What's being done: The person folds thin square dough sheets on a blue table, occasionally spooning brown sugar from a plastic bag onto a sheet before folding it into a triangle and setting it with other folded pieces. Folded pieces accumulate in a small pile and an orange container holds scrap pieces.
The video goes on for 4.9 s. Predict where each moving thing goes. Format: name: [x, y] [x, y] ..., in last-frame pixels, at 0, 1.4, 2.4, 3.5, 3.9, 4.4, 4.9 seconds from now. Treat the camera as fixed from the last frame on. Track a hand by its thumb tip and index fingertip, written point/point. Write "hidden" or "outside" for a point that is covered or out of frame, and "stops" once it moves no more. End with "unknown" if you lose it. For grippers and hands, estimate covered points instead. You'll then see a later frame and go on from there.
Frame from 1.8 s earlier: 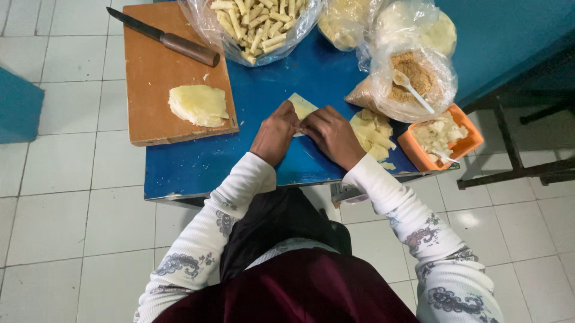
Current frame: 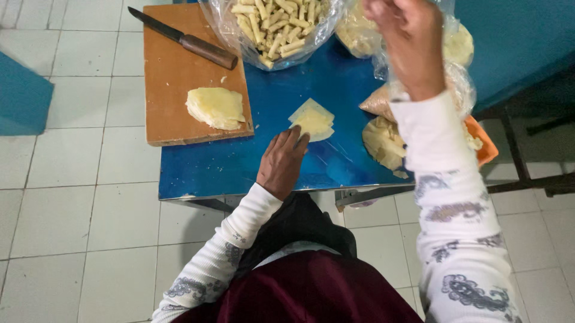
white plastic spoon: hidden [434, 102] [382, 109] [325, 125] [447, 95] [426, 97] [426, 97]
left hand: [303, 150]/[306, 133] [297, 133]/[289, 127] [295, 133]/[289, 124] [297, 128]/[292, 117] [299, 127]/[298, 118] [306, 141]/[303, 121] [308, 142]/[307, 125]
right hand: outside/[366, 2] [448, 114]/[444, 109] [403, 123]/[395, 114] [351, 133]/[344, 125] [462, 109]/[455, 104] [329, 130]/[332, 125] [323, 138]/[317, 126]

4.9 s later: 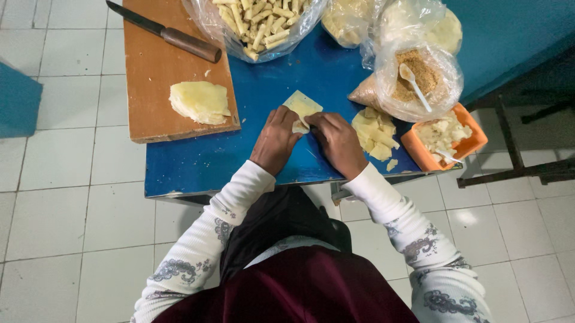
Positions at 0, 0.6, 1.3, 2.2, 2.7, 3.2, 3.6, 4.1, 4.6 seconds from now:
thin pale dough sheet: [302, 111] [300, 109] [301, 107] [295, 108] [294, 100] hidden hidden hidden hidden
thin pale dough sheet: hidden hidden hidden [296, 118] [296, 118] [307, 110] [318, 113] [297, 139] [294, 138]
left hand: [300, 136]/[298, 118] [293, 118]/[296, 116] [299, 116]/[296, 114] [288, 121]/[278, 107] [292, 117]/[280, 103] [287, 104]/[288, 100] [312, 103]/[311, 93] [281, 140]/[279, 124] [276, 148]/[269, 122]
right hand: [314, 131]/[308, 119] [306, 114]/[308, 111] [300, 124]/[304, 117] [309, 115]/[297, 96] [282, 101]/[271, 70] outside [424, 97]/[433, 96] [433, 96]/[431, 97] [443, 103]/[440, 94]

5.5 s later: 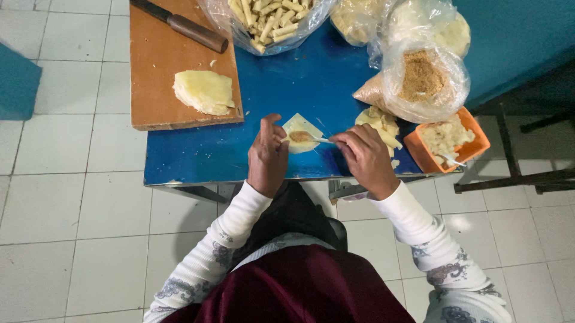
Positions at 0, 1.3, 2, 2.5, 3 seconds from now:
white plastic spoon: [316, 139] [424, 90] stops
left hand: [282, 143]/[277, 116] [290, 152]/[288, 129] [294, 155]/[293, 134] [299, 159]/[296, 144] [290, 134]/[293, 134]
right hand: [339, 143]/[335, 139] [374, 120]/[373, 115] [319, 141]/[317, 136] [308, 144]/[309, 140] [304, 138]/[301, 131]

